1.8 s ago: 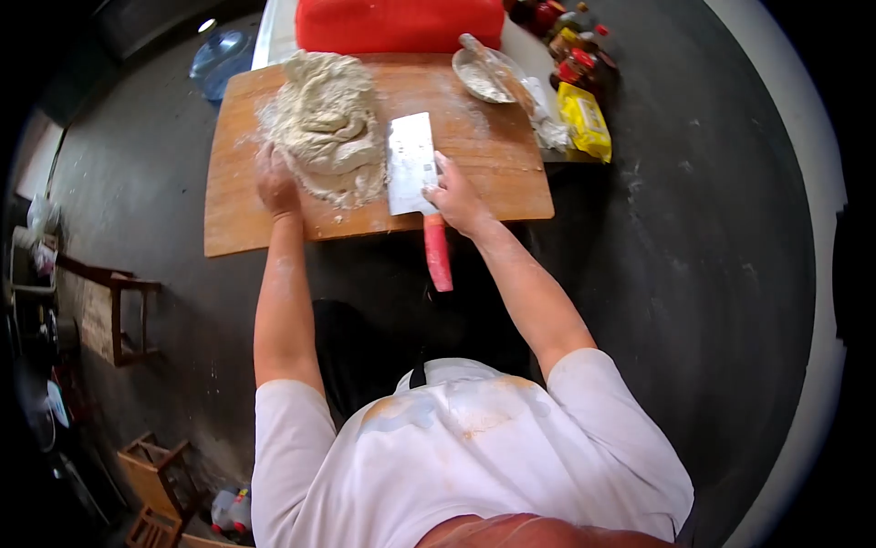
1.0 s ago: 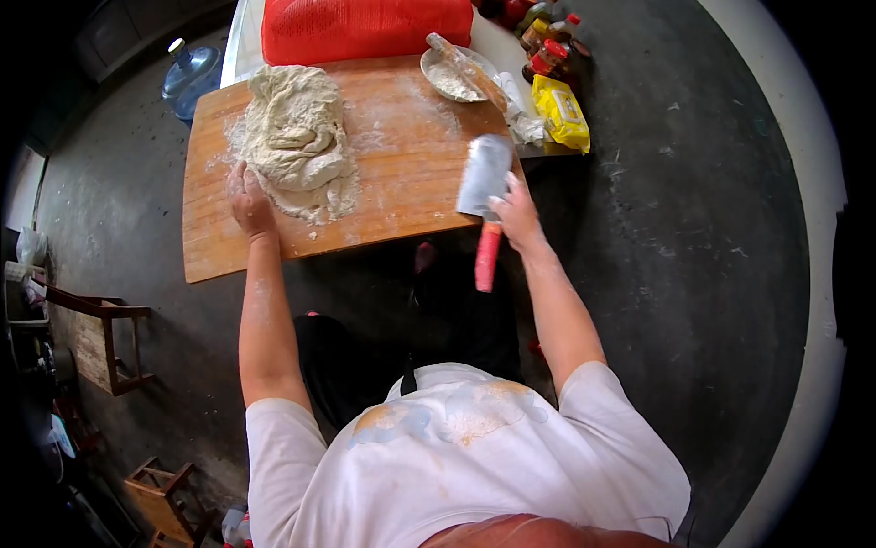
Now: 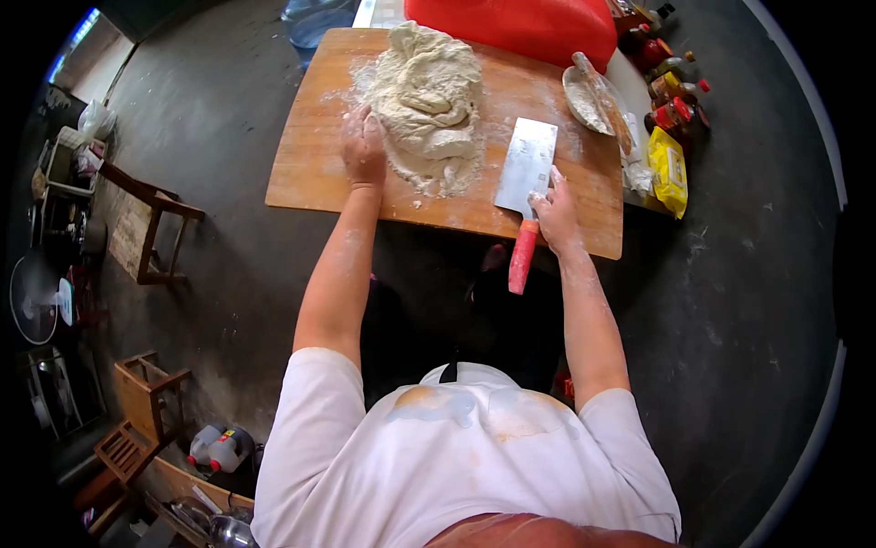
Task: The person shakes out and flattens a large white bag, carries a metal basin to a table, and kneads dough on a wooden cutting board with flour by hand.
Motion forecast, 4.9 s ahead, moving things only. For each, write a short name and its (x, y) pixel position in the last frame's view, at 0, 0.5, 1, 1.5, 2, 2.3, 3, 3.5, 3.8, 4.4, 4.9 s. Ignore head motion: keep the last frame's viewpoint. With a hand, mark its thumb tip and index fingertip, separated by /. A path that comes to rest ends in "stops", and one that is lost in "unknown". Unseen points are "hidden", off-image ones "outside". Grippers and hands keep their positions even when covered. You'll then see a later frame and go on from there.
cleaver with red handle: (526, 178) (554, 166) (555, 155) stops
left hand: (372, 122)/(371, 110) (371, 97)/(357, 83) (367, 114)/(349, 98) (384, 173)/(390, 158) (418, 105)/(399, 76) (454, 157)/(447, 105) (457, 74)/(450, 71) (431, 71)/(414, 79) (433, 63)/(419, 70) (479, 184)/(441, 145) (488, 189)/(490, 173)
right hand: (536, 197)/(548, 169) (546, 181)/(571, 152) (473, 114)/(503, 86) (473, 124)/(487, 102) (470, 123)/(487, 98) (467, 126)/(485, 102) (471, 92)/(470, 80) (432, 90)/(446, 56) (435, 86)/(448, 53) stops

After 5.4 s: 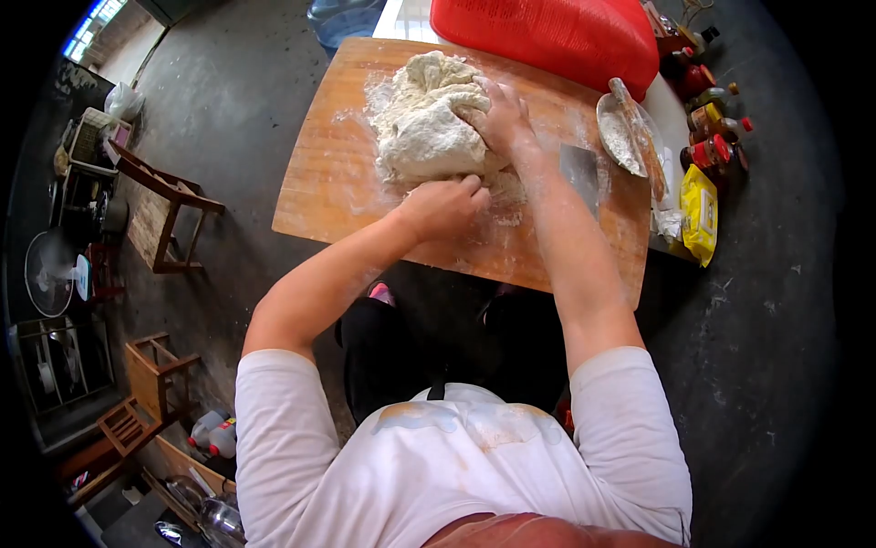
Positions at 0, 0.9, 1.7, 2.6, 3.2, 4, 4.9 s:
large lump of white dough: (434, 121) (444, 126) (435, 118) (448, 128) (431, 131) (464, 131) (458, 134)
left hand: (473, 212)/(473, 202) (444, 37)/(464, 54) (487, 102)/(470, 78) (487, 97)/(478, 81) (370, 113)/(376, 107) (477, 96)/(475, 95) (471, 88)/(453, 75)
right hand: (458, 110)/(479, 78) (476, 110)/(486, 81) (485, 136)/(479, 103) (486, 144)/(492, 113) (435, 83)/(438, 59) (487, 165)/(481, 134) (489, 111)/(492, 83)

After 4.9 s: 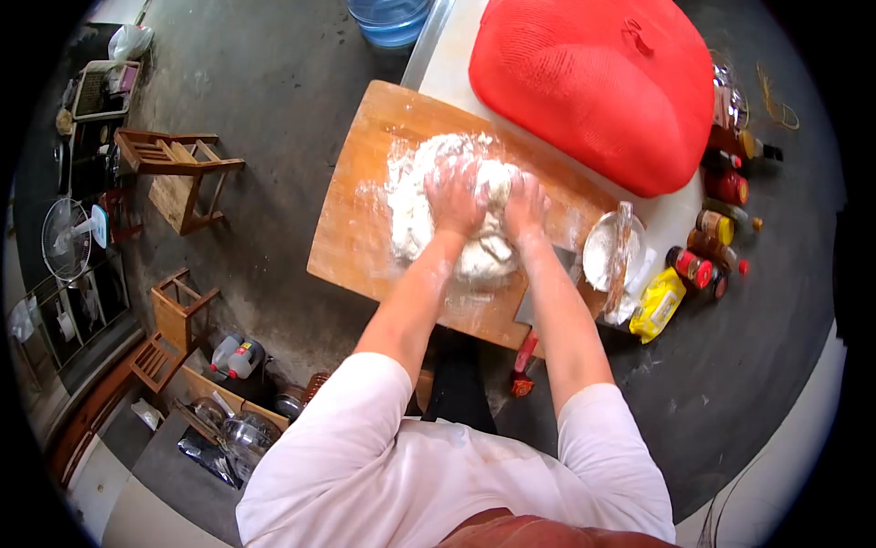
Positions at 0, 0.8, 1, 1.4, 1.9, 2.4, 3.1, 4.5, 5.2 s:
large lump of white dough: (465, 214) (453, 271) (455, 268) (454, 269) (458, 264) (470, 228) (455, 262) (443, 217) (463, 218)
left hand: (486, 187)/(475, 162) (435, 254)/(432, 221) (404, 178)/(384, 140) (497, 216)/(516, 181) (470, 284)/(479, 251) (497, 197)/(493, 173) (470, 277)/(478, 251) (486, 250)/(497, 229) (460, 172)/(461, 151)
right hand: (497, 201)/(511, 173) (465, 313)/(481, 265) (464, 309)/(478, 271) (464, 309)/(476, 271) (476, 290)/(487, 253) (517, 218)/(518, 202) (473, 297)/(515, 258) (478, 264)/(482, 251) (481, 278)/(498, 269)

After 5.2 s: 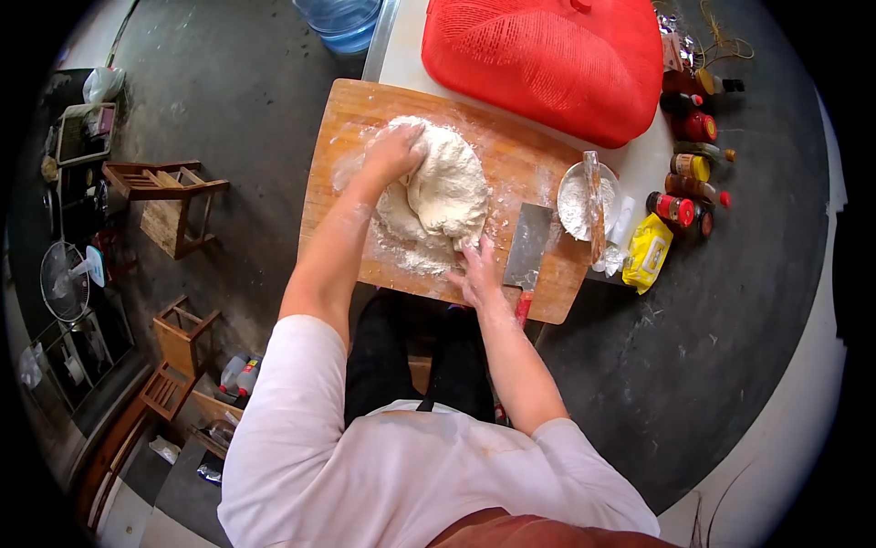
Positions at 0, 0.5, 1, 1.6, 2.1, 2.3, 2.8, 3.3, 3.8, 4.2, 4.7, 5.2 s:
large lump of white dough: (435, 189) (440, 188) (428, 214) (436, 185) (424, 209) (422, 215) (420, 182) (434, 193) (408, 208) (411, 218) (412, 188) (409, 194)
left hand: (425, 146)/(423, 128) (418, 214)/(397, 204) (446, 234)/(448, 209) (467, 162)/(464, 137) (433, 190)/(422, 185) (422, 223)/(418, 200) (435, 146)/(431, 127) (403, 162)/(395, 138) (397, 177)/(385, 158) (430, 236)/(431, 216) (445, 166)/(441, 142) (355, 97)/(339, 93)
right hand: (461, 242)/(478, 234) (481, 176)/(491, 151) (445, 242)/(466, 195) (471, 186)/(489, 151) (432, 246)/(468, 200) (427, 253)/(454, 203) (448, 194)/(474, 154) (468, 213)/(492, 199) (420, 226)/(421, 196) (427, 243)/(443, 201) (449, 187)/(461, 154) (427, 189)/(466, 153)

